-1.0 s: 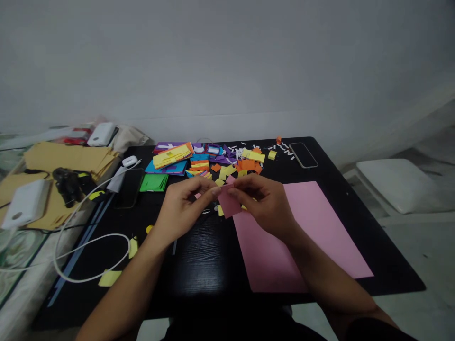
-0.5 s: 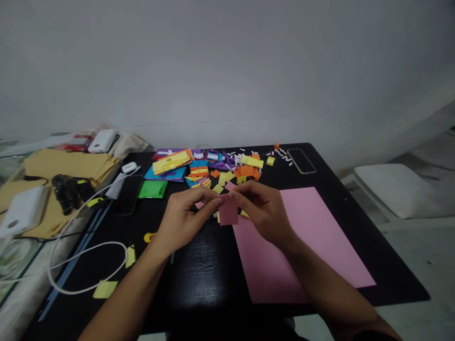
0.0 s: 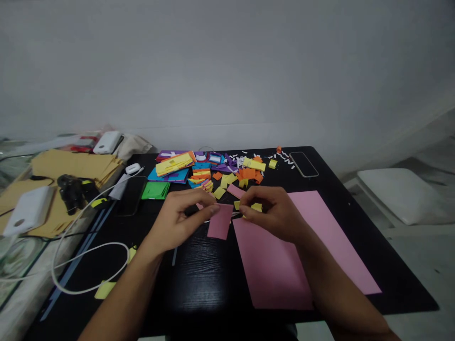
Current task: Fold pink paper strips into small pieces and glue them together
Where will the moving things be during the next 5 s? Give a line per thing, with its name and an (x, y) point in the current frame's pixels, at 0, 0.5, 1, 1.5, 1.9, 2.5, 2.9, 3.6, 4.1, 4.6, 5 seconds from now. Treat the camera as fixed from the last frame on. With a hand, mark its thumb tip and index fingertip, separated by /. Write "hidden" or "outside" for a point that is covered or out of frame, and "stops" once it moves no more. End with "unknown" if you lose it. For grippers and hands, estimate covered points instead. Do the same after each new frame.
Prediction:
folded pink paper strip: (220, 221) (226, 230) (228, 213) (221, 206) (221, 193) (220, 189) (223, 208) (227, 194) (227, 189) (229, 209) (229, 226)
left hand: (219, 207)/(218, 214) (224, 213)/(224, 221) (214, 201)/(217, 196) (219, 199)/(220, 197) (217, 192)/(216, 195) (220, 194)/(220, 195) (219, 196)/(225, 194) (221, 195)/(217, 189) (226, 202)/(225, 193) (226, 202)/(227, 200) (226, 197)/(222, 199)
right hand: (239, 208)/(241, 212) (226, 218)/(228, 221) (232, 200)/(235, 200) (229, 206)/(225, 201) (223, 203)/(227, 201) (227, 199)/(229, 191) (231, 199)/(228, 196) (234, 197)/(239, 193) (229, 202)/(230, 195) (229, 202)/(231, 202) (224, 223)/(226, 210)

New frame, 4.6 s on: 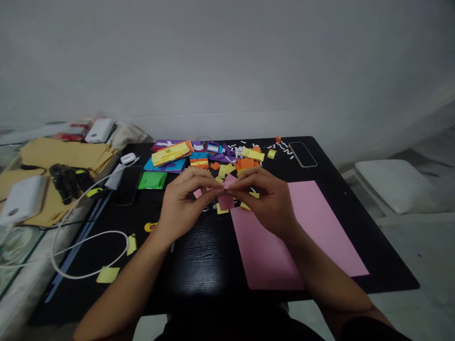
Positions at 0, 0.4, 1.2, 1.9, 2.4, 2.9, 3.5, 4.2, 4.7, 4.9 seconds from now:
folded pink paper strip: (225, 197) (226, 213) (228, 209) (222, 210) (224, 212) (221, 214) (226, 214) (231, 215) stops
right hand: (226, 190)/(228, 189) (221, 210)/(222, 197) (227, 189)/(228, 184) (226, 191)/(230, 184) (226, 192)/(231, 186) (225, 198)/(234, 188) (224, 196)/(230, 194) (225, 192)/(232, 181) (224, 195)/(229, 188) (224, 196)/(229, 187)

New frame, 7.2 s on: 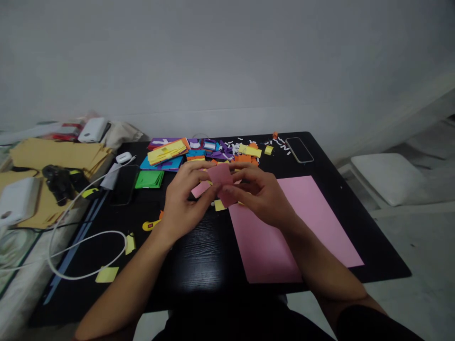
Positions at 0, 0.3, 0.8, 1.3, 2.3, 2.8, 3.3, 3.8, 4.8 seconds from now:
folded pink paper strip: (223, 184) (215, 185) (225, 195) (222, 203) (218, 193) (225, 188) (220, 196) stops
left hand: (220, 185)/(219, 182) (212, 178)/(212, 187) (219, 186)/(218, 188) (219, 185)/(218, 183) (214, 183)/(219, 185) (216, 191)/(227, 192) (218, 186)/(221, 185) (218, 188)/(218, 180) (217, 187)/(223, 184)
right hand: (222, 188)/(225, 186) (216, 199)/(225, 197) (221, 187)/(224, 184) (222, 186)/(226, 184) (219, 189)/(223, 184) (227, 183)/(226, 187) (225, 185)/(225, 185) (223, 187)/(222, 186) (222, 189)/(226, 181)

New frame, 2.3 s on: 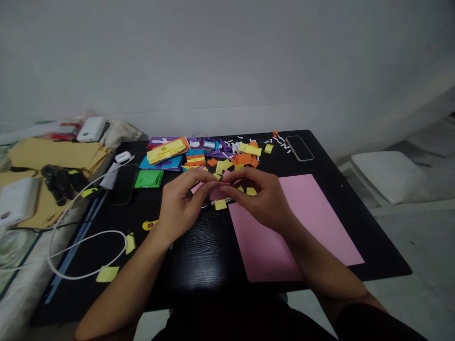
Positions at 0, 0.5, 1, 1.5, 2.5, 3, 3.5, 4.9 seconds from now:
left hand: (214, 182)/(218, 184) (216, 190)/(227, 191) (218, 185)/(221, 184) (218, 187)/(218, 179) (217, 187)/(223, 183) (215, 185)/(223, 184) (218, 185)/(218, 190) (220, 186)/(218, 184)
right hand: (219, 189)/(223, 184) (227, 182)/(225, 186) (225, 184)/(225, 184) (223, 186)/(222, 185) (222, 188)/(226, 180) (224, 187)/(226, 183) (221, 188)/(225, 184) (221, 189)/(225, 184)

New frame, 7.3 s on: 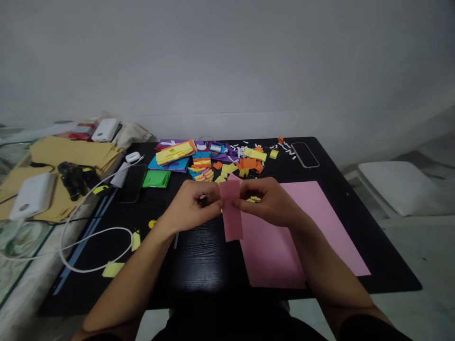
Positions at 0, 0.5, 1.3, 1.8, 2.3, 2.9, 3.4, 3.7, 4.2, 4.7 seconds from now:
folded pink paper strip: (231, 209) (229, 198) (216, 175) (214, 174) (228, 177) (225, 173) (229, 182) (229, 173) (227, 194) (225, 201)
left hand: (220, 200)/(217, 208) (227, 191)/(227, 189) (217, 173)/(210, 180) (211, 169)/(207, 177) (226, 191)/(223, 172) (225, 187)/(224, 184) (227, 187)/(221, 180) (227, 188)/(225, 179) (221, 190)/(226, 192) (222, 192)/(222, 195)
right hand: (236, 201)/(244, 205) (229, 195)/(233, 193) (225, 201)/(226, 187) (225, 198)/(226, 191) (230, 188)/(233, 184) (230, 187)/(234, 184) (230, 186)/(239, 178) (229, 187)/(234, 184) (232, 190)/(234, 193) (233, 192)/(238, 196)

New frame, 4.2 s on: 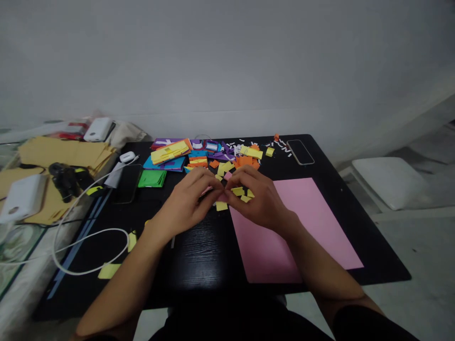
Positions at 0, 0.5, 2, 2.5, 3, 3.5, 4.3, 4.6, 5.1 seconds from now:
folded pink paper strip: (223, 192) (220, 199) (219, 183) (223, 182) (223, 174) (223, 194) (229, 205) (220, 199) (219, 203)
left hand: (216, 188)/(221, 190) (217, 190)/(217, 193) (217, 189)/(215, 189) (221, 190)/(213, 184) (220, 187)/(220, 188) (220, 185)/(221, 184) (213, 185)/(221, 186) (214, 187)/(222, 181) (217, 184)/(218, 188)
right hand: (228, 188)/(229, 191) (228, 190)/(233, 194) (228, 182)/(231, 181) (224, 189)/(233, 171) (222, 185)/(234, 164) (225, 186)/(234, 172) (231, 178)/(226, 181) (222, 187)/(226, 185) (223, 187)/(225, 190)

